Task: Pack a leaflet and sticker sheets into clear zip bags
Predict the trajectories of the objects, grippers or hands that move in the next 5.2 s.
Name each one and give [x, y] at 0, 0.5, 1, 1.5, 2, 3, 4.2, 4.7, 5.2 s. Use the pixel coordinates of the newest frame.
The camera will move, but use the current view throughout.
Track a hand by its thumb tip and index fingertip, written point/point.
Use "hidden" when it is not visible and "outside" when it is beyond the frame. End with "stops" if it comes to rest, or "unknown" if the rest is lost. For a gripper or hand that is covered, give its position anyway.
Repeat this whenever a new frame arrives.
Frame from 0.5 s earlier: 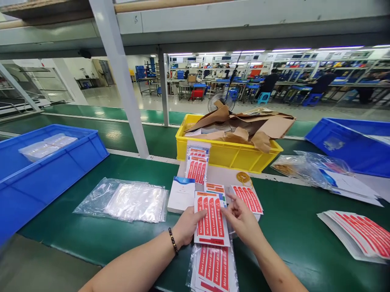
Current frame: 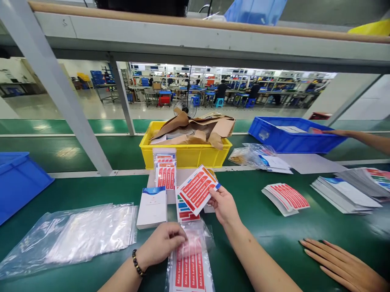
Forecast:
multicolour sticker sheet with leaflet behind it: [199, 189] [192, 195] [189, 211] [182, 226] [184, 254] hidden hidden hidden hidden
red sticker sheet: [197, 190] [190, 196] [188, 212] [182, 226] [184, 254] [185, 254] stops
clear zip bag: [195, 243] [188, 251] [185, 255] [183, 256] [185, 257] [185, 252] stops
left hand: [187, 242]/[187, 246] [187, 239]/[189, 246] [182, 227]/[181, 228] [179, 220]/[179, 224] [179, 217]/[177, 218] [177, 219]/[178, 215] [176, 218]/[179, 218] [177, 221]/[181, 221] [180, 225]/[185, 226]
right hand: [208, 190]/[206, 186] [202, 193]/[201, 188] [196, 202]/[194, 194] [191, 208]/[187, 200] [188, 220]/[182, 213] [189, 212]/[188, 212] stops

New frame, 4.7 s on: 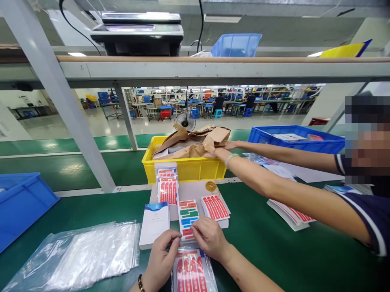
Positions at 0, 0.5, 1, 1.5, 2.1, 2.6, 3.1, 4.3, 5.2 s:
crumpled brown paper: [194, 141] [194, 141] [194, 141] [194, 141] [194, 141] [194, 141] [194, 141] [197, 132] [191, 137]
left hand: [178, 238]/[183, 238] [182, 243]/[187, 244] [183, 245]/[188, 245] [182, 244]/[187, 246] [182, 244]/[187, 246] [182, 243]/[187, 245] [185, 246]/[190, 246] [190, 147]/[187, 148] [183, 145]/[182, 147]
right hand: [194, 228]/[193, 231] [193, 227]/[192, 231] [193, 228]/[192, 231] [193, 228]/[191, 231] [192, 225]/[191, 227] [192, 226]/[190, 228] [193, 227]/[191, 231] [207, 153]/[202, 148] [201, 179]/[198, 182]

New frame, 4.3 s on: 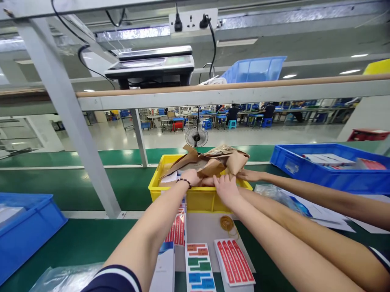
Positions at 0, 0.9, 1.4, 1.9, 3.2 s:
left hand: [201, 176]/[198, 176] [193, 172]/[192, 173] [194, 173]/[194, 173] [189, 168]/[189, 169] [192, 170]/[189, 172]
right hand: [220, 187]/[215, 179] [213, 228]/[209, 229] unknown

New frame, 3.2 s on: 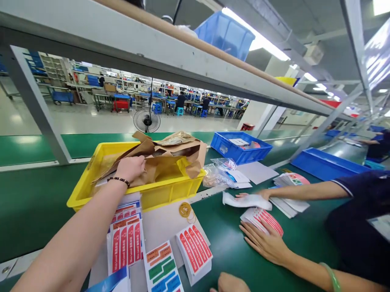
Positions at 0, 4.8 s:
crumpled brown paper: [160, 157] [167, 175]
left hand: [145, 161]/[141, 164] outside
right hand: [217, 268]/[233, 281] outside

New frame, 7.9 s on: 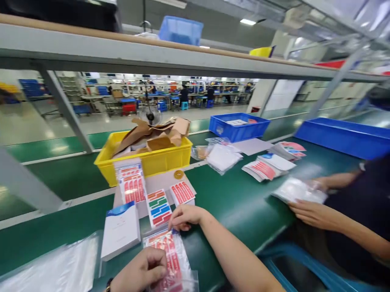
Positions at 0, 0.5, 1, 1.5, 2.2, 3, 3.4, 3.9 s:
clear zip bag: [177, 281] [182, 284] [184, 283] [175, 290] [170, 284] [170, 260] [173, 255] [175, 249]
white and blue leaflet: [121, 230] [121, 230] [121, 230] [121, 230] [118, 224] [169, 251] [173, 241] [164, 237]
multicolour sticker sheet: [159, 207] [159, 207] [159, 207] [159, 207] [159, 207] [159, 207] [157, 202] [155, 192]
left hand: [169, 264]/[160, 274] [175, 272]/[166, 279] [176, 269]/[166, 276] [171, 282]/[168, 276] [170, 275]/[172, 276] [155, 258]/[170, 236] [160, 245]/[173, 233] [156, 237]/[164, 226]
right hand: [173, 223]/[169, 228] [172, 224]/[170, 231] [171, 221]/[169, 227] [167, 215]/[168, 221] [125, 238]/[126, 237] [173, 209]/[171, 212] [160, 192]/[157, 187] [161, 175]/[166, 177]

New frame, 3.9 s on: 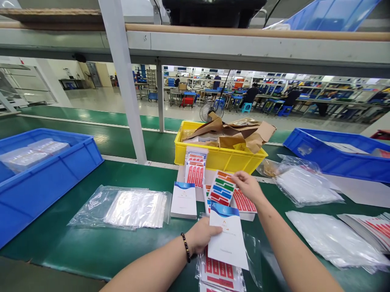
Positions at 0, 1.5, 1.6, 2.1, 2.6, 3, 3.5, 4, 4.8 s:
clear zip bag: [247, 255] [249, 249] [248, 244] hidden hidden hidden hidden hidden hidden
white and blue leaflet: [227, 235] [221, 233] [220, 231] hidden hidden hidden hidden hidden hidden
multicolour sticker sheet: [221, 190] [221, 228] [219, 226] [214, 222] [213, 224] [213, 224] [214, 224] [213, 222] [216, 224]
red sticker sheet: [244, 200] [241, 201] [242, 199] [214, 213] [215, 214] [216, 216] [216, 207] [216, 206] [215, 217]
left hand: [228, 232]/[231, 226] [220, 219]/[222, 217] [217, 213]/[222, 215] [213, 206]/[217, 210] [213, 207]/[219, 208] [213, 209]/[219, 209] [212, 209]/[218, 209] [213, 211]/[219, 211] [217, 211]/[220, 209]
right hand: [232, 177]/[234, 181] [253, 206]/[246, 202] [253, 207]/[245, 199] [226, 228]/[220, 228] [223, 232]/[218, 224] [219, 233]/[216, 222] [226, 225]/[219, 220] [226, 229]/[219, 224] [226, 227]/[223, 223]

